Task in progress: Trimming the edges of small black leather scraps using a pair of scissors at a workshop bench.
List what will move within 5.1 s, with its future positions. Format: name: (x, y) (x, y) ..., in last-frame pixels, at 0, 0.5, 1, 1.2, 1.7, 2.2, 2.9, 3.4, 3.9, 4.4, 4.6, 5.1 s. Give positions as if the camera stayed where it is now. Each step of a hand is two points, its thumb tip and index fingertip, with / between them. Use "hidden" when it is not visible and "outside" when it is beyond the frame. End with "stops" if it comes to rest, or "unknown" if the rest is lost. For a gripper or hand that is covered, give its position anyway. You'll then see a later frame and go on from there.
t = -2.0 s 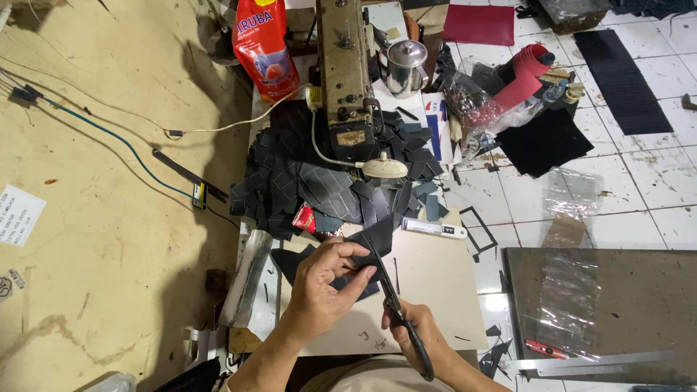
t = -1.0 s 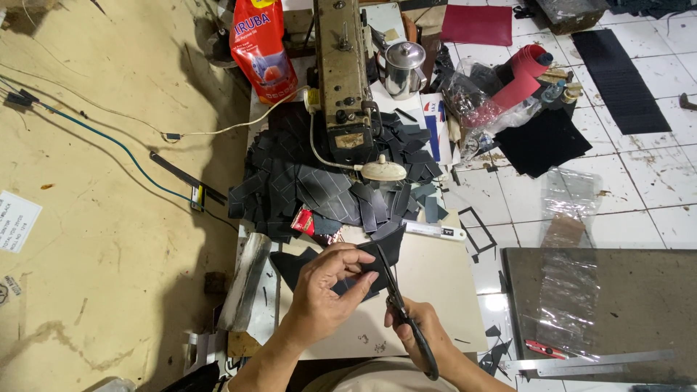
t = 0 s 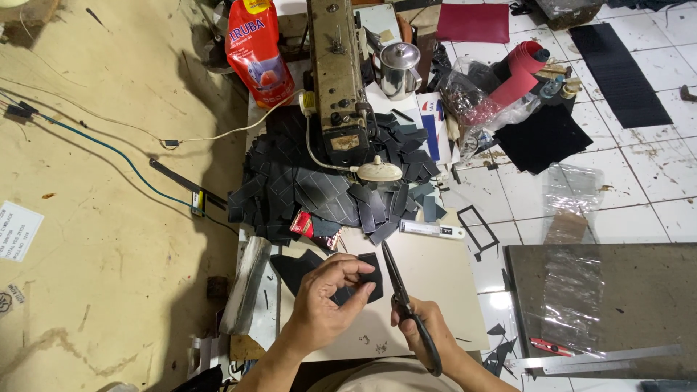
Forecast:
black scissors: (403, 303) (406, 303) (421, 295) (422, 296) (399, 309) (396, 316) (412, 304) (405, 310) (403, 308) (403, 308) (404, 308) (434, 295)
small black leather piece: (368, 272) (369, 268) (386, 261) (381, 267) (360, 285) (351, 293) (358, 267) (378, 273) (378, 274) (379, 273) (380, 273) (368, 259)
left hand: (372, 288)/(373, 271) (366, 276)/(372, 266) (382, 270)/(388, 257) (378, 271)/(384, 265) (361, 283)/(372, 281) (353, 290)/(365, 288) (360, 280)/(359, 259) (379, 285)/(376, 262) (381, 282)/(378, 262) (381, 282)/(378, 262) (382, 282)/(379, 263) (368, 278)/(362, 246)
right hand: (408, 321)/(396, 327) (414, 317)/(393, 325) (430, 307)/(400, 316) (436, 310)/(403, 318) (409, 331)/(390, 328) (402, 336)/(393, 336) (418, 323)/(396, 325) (408, 327)/(385, 318) (402, 325)/(389, 317) (404, 326)/(391, 321) (405, 327)/(393, 325) (443, 302)/(413, 313)

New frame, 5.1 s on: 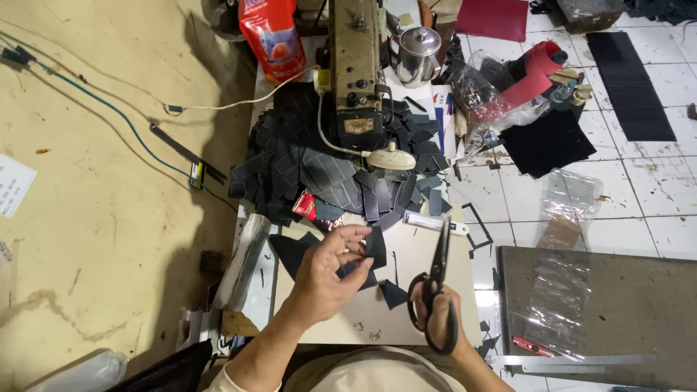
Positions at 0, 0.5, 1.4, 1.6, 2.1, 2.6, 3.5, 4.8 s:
black scissors: (435, 287) (449, 282) (427, 279) (413, 280) (401, 279) (401, 267) (383, 307) (382, 301)
small black leather piece: (375, 246) (375, 197) hidden hidden hidden hidden hidden hidden
large marked black leather sheet: (294, 254) (294, 254) (324, 266) (322, 268) (327, 271) (309, 263) (299, 244) (294, 250)
left hand: (372, 265)/(370, 233) (371, 214)/(362, 192) (327, 272)/(285, 254) (322, 279)/(295, 274) (317, 277)/(297, 273) (295, 263)/(288, 255) (302, 256)/(253, 217) (306, 269)/(256, 233)
right hand: (445, 295)/(411, 303) (466, 291)/(425, 295) (411, 283)/(411, 296) (397, 283)/(405, 299) (383, 283)/(391, 292) (381, 275)/(379, 279) (392, 326)/(362, 313) (387, 323)/(370, 322)

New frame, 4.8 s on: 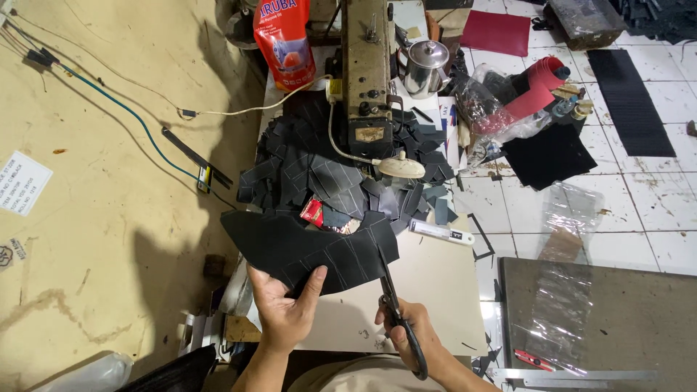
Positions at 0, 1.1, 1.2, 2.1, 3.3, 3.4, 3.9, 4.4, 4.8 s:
large marked black leather sheet: (314, 252) (325, 259) (325, 258) (328, 268) (314, 250) stops
left hand: (321, 272)/(272, 235) (332, 282)/(287, 236) (333, 282)/(285, 234) (339, 290)/(293, 238) (337, 270)/(288, 232) (337, 270)/(287, 233) (336, 271)/(287, 233) (338, 273)/(280, 235) (339, 274)/(292, 237)

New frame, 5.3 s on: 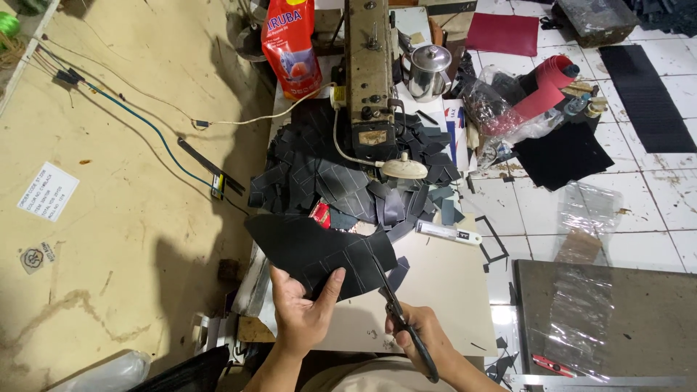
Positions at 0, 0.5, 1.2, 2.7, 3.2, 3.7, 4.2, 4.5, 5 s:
large marked black leather sheet: (321, 256) (326, 260) (333, 259) (325, 242) (325, 241) (334, 247) (335, 248) (340, 252) (341, 247)
left hand: (343, 275)/(297, 238) (348, 280)/(307, 248) (356, 283)/(326, 266) (353, 262)/(320, 254) (352, 260)/(316, 237) (359, 271)/(314, 239) (358, 273)/(312, 241) (367, 278)/(327, 248) (366, 282)/(321, 240)
right hand: (401, 330)/(389, 334) (404, 330)/(392, 337) (403, 318)/(391, 325) (388, 328)/(374, 326) (390, 332)/(381, 334) (393, 325)/(381, 326) (394, 328)/(383, 330) (396, 325)/(383, 326) (398, 326)/(388, 331)

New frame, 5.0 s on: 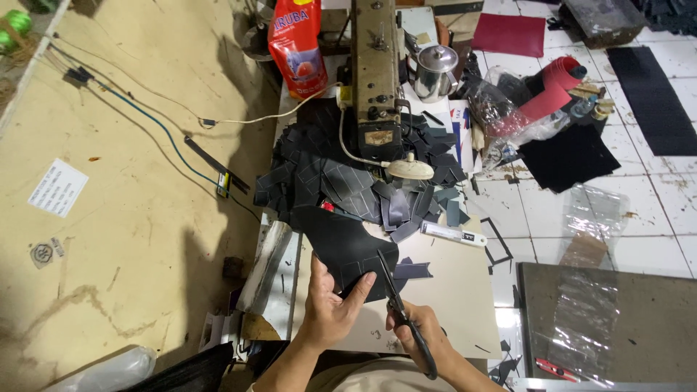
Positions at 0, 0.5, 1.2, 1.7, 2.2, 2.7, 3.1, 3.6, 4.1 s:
black scissors: (400, 308) (423, 307) (421, 276) (413, 302) (396, 307) (398, 310) stops
large marked black leather sheet: (346, 246) (336, 255) (366, 265) (343, 242) (338, 247) (344, 249) (342, 254) (350, 259) (362, 265)
left hand: (371, 281)/(327, 239) (351, 280)/(348, 243) (372, 296)/(378, 275) (356, 266)/(335, 237) (359, 273)/(366, 250) (362, 275)/(371, 252) (364, 274)/(370, 251) (368, 281)/(373, 257) (375, 287)/(376, 265)
right hand: (402, 325)/(392, 331) (429, 319)/(411, 329) (393, 282)/(414, 300) (418, 318)/(401, 324) (402, 329)/(388, 326) (405, 333)/(391, 330) (407, 335)/(402, 339) stops

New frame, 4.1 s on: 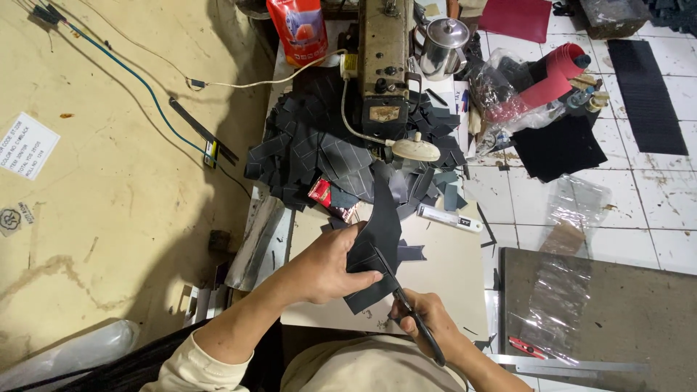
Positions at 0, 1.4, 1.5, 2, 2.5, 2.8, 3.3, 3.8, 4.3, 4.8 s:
black scissors: (402, 298) (407, 300) (406, 301) (395, 263) (445, 254) (450, 251) (427, 254) (410, 277) (407, 281) (407, 285)
large marked black leather sheet: (374, 250) (385, 271) (385, 271) (360, 262) (342, 249) (329, 252) (329, 252) hidden hidden hidden
black leather strip: (412, 253) (412, 253) (412, 253) (413, 261) (415, 270) (409, 256) (384, 231) (384, 216) (382, 225) (383, 229)
left hand: (379, 272)/(380, 249) (388, 291)/(390, 265) (387, 290)/(385, 267) (372, 268)/(368, 244) (356, 248)/(342, 220) (401, 272)/(397, 272) (391, 244)/(373, 221) (385, 232)/(384, 213) (384, 245)/(382, 225) (388, 252)/(384, 231)
right hand: (408, 319)/(396, 319) (405, 311)/(405, 312) (402, 310)/(407, 313) (379, 273)/(397, 287) (419, 256)/(426, 274) (420, 255)/(432, 282) (405, 259)/(411, 273) (420, 292)/(385, 287) (414, 298)/(384, 288) (418, 308)/(389, 299)

